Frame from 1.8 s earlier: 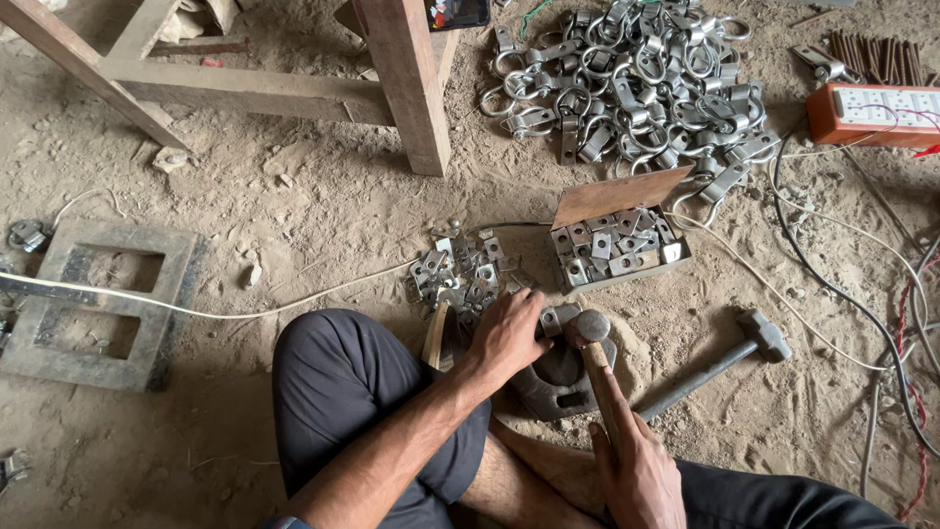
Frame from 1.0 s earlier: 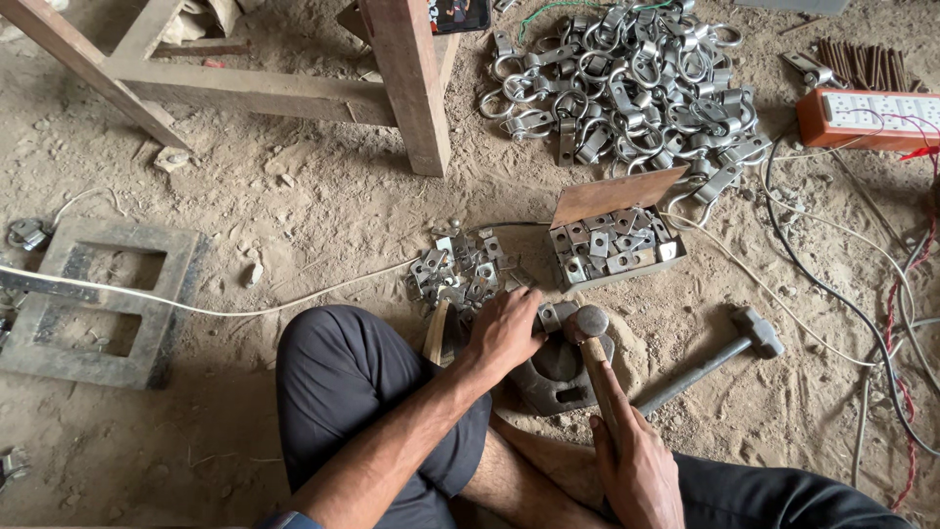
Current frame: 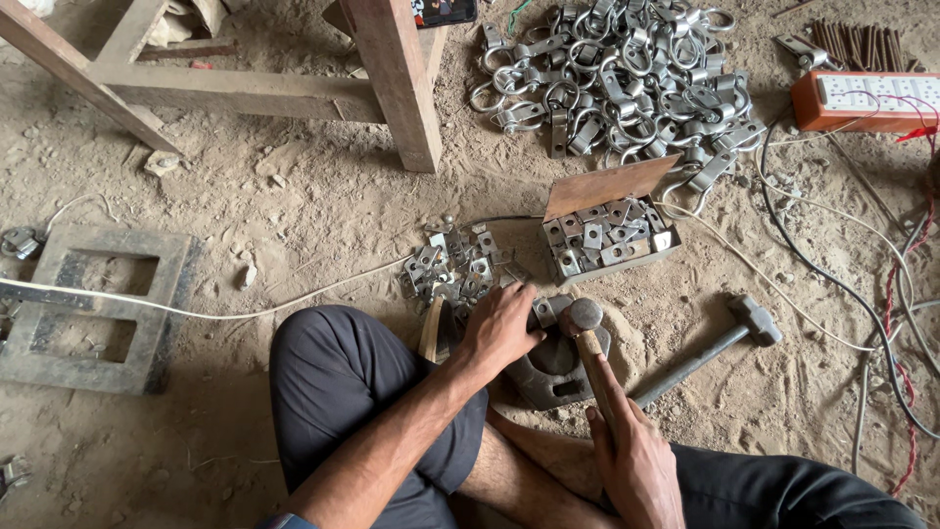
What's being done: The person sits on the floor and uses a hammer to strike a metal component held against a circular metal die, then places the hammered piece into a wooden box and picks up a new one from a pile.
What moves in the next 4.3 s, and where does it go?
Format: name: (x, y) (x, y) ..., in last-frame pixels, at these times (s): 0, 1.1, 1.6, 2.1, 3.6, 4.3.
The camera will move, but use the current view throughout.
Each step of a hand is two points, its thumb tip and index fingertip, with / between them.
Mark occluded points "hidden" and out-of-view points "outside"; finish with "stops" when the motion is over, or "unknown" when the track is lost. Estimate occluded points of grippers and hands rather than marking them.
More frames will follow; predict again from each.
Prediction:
wooden-handled ball-peen hammer: (589, 345) (559, 320) (564, 320) (591, 323) (582, 342) (589, 346)
small metal bracket with hole: (549, 309) hidden (533, 307) (541, 308) (600, 213) hidden
left hand: (539, 338)/(527, 286) (491, 234)/(503, 232) (541, 330)/(536, 289) (549, 323)/(533, 287) (595, 228)/(600, 187) (461, 249)/(458, 230)
right hand: (592, 415)/(604, 348) (570, 389)/(572, 327) (570, 386)/(577, 322) (592, 385)/(604, 334) (588, 414)/(598, 353) (595, 419)/(603, 354)

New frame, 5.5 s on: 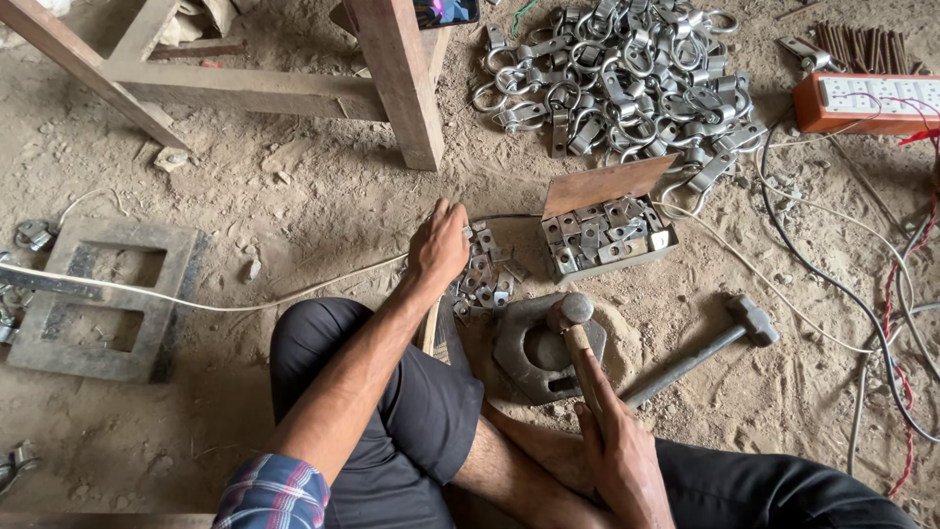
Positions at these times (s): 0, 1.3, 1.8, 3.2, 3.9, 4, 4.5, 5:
wooden-handled ball-peen hammer: (577, 341) (576, 335) (590, 339) (596, 338) (566, 316) (562, 326) (589, 343) (589, 343)
small metal bracket with hole: (467, 232) (539, 301) (543, 304) (541, 306) (527, 308) (534, 310) (549, 305) (551, 306)
left hand: (457, 230)/(464, 215) (526, 317)/(535, 287) (541, 324)/(530, 298) (537, 337)/(528, 280) (531, 329)/(519, 278) (548, 344)/(536, 293) (540, 328)/(540, 295) (547, 331)/(537, 293)
right hand: (583, 413)/(593, 352) (581, 405)/(591, 346) (584, 398)/(603, 348) (592, 397)/(607, 343) (574, 382)/(581, 325) (571, 390)/(579, 332) (589, 410)/(601, 355) (590, 412)/(604, 348)

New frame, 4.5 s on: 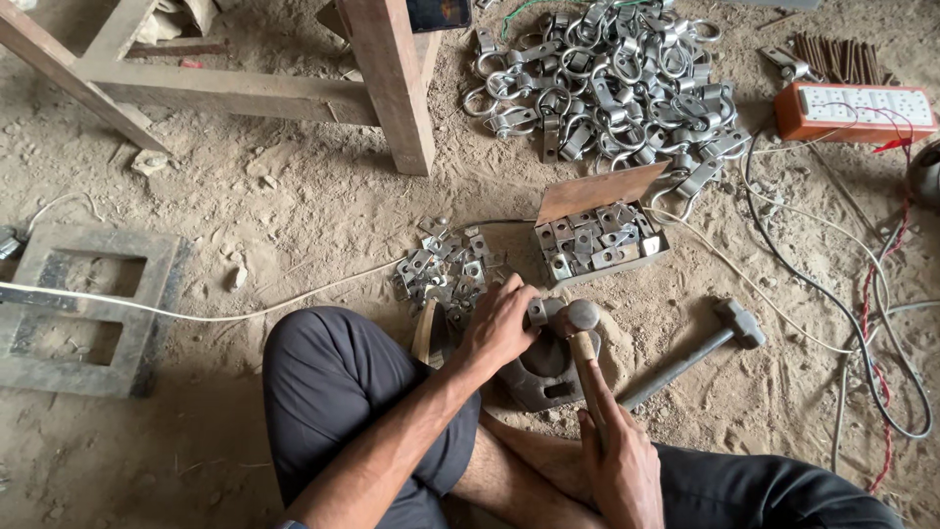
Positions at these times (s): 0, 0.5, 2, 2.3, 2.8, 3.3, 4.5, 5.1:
wooden-handled ball-peen hammer: (583, 348) (583, 348) (569, 331) (579, 340) (580, 344) (603, 331) (585, 343) (589, 344)
left hand: (530, 332)/(531, 299) (537, 334)/(527, 296) (538, 330)/(532, 298) (535, 329)/(532, 295) (534, 333)/(532, 291) (483, 273)/(493, 255) (538, 333)/(535, 293) (538, 323)/(535, 288)
right hand: (583, 415)/(595, 359) (584, 416)/(598, 353) (570, 392)/(581, 337) (584, 409)/(595, 351) (579, 413)/(595, 356) (590, 392)/(617, 345) (582, 413)/(598, 355) (585, 412)/(601, 356)

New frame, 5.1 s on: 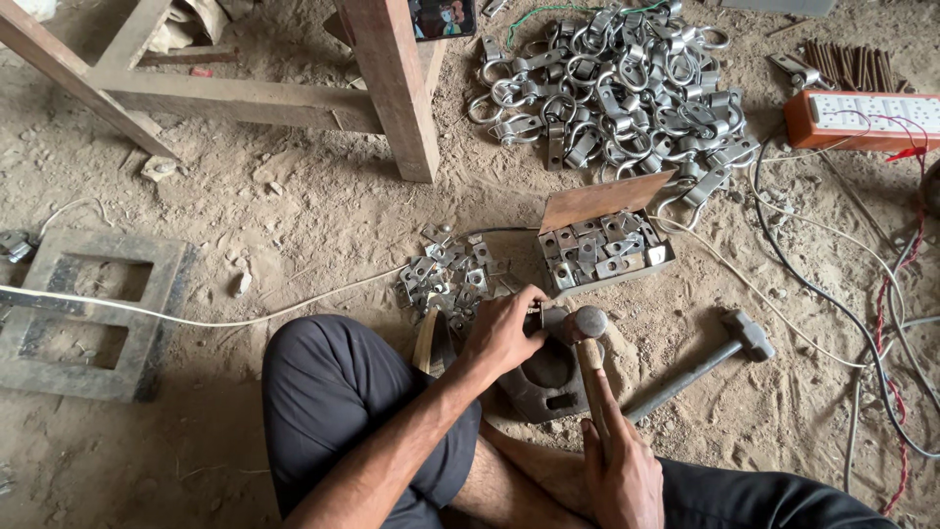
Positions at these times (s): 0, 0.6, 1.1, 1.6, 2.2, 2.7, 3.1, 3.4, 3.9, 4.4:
wooden-handled ball-peen hammer: (590, 356) (590, 353) (589, 354) (592, 356) (591, 355) (591, 349) (562, 322) (553, 333) (581, 358) (583, 356)
left hand: (540, 333)/(538, 298) (540, 341)/(527, 305) (539, 343)/(524, 296) (539, 346)/(523, 295) (539, 346)/(523, 297) (496, 257)/(498, 244) (454, 256)/(464, 235) (491, 284)/(500, 254) (535, 342)/(538, 303) (536, 331)/(529, 310)
right hand: (586, 425)/(603, 368) (587, 424)/(603, 365) (588, 423)/(603, 362) (589, 425)/(606, 364) (586, 426)/(605, 363) (588, 410)/(608, 359) (564, 383)/(571, 334) (558, 394)/(564, 339) (579, 427)/(594, 372) (582, 429)/(597, 369)

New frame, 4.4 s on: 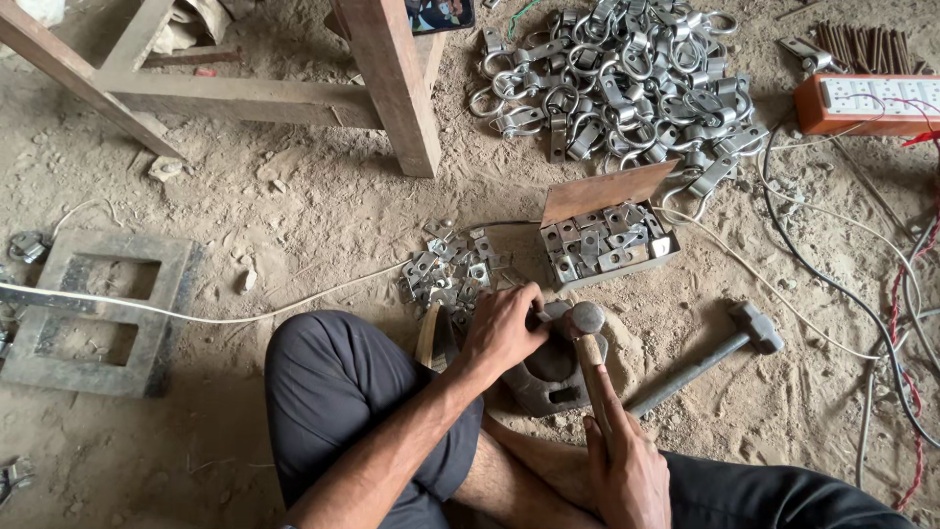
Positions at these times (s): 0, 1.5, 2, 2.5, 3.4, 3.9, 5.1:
wooden-handled ball-peen hammer: (589, 351) (591, 353) (592, 348) (589, 351) (539, 337) (551, 340) (596, 351)
small metal bracket with hole: (548, 312) (529, 315) (527, 311) (526, 319) (520, 315) (526, 317) (551, 310)
left hand: (543, 327)/(536, 305) (523, 322)/(532, 302) (515, 317)/(527, 298) (498, 300)/(512, 271) (521, 320)/(530, 300) (520, 337)/(531, 309) (548, 327)/(536, 294)
right hand: (589, 425)/(604, 364) (591, 424)/(607, 361) (592, 421)/(607, 362) (590, 414)/(602, 361) (550, 408)/(552, 347) (557, 409)/(564, 351) (601, 421)/(611, 364)

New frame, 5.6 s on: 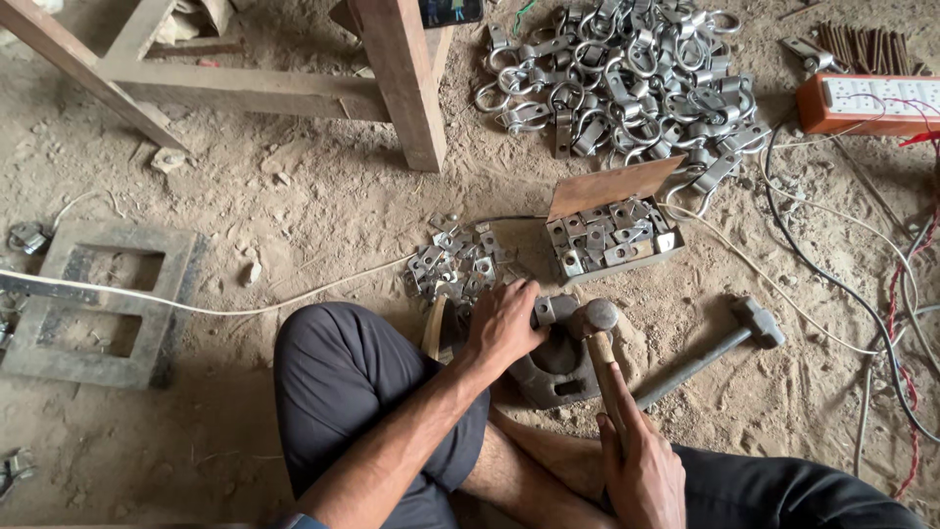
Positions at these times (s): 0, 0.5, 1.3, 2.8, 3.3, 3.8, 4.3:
wooden-handled ball-peen hammer: (601, 350) (599, 348) (600, 347) (598, 348) (615, 323) (573, 311) (594, 333)
left hand: (542, 334)/(530, 293) (543, 335)/(529, 292) (535, 332)/(530, 287) (549, 332)/(535, 284) (489, 241)/(491, 225) (504, 266)/(510, 236) (540, 323)/(539, 288)
right hand: (603, 419)/(617, 358) (602, 419)/(616, 356) (602, 418)/(616, 355) (601, 421)/(617, 360) (611, 394)/(634, 340) (583, 378)/(589, 323) (605, 400)/(622, 341)

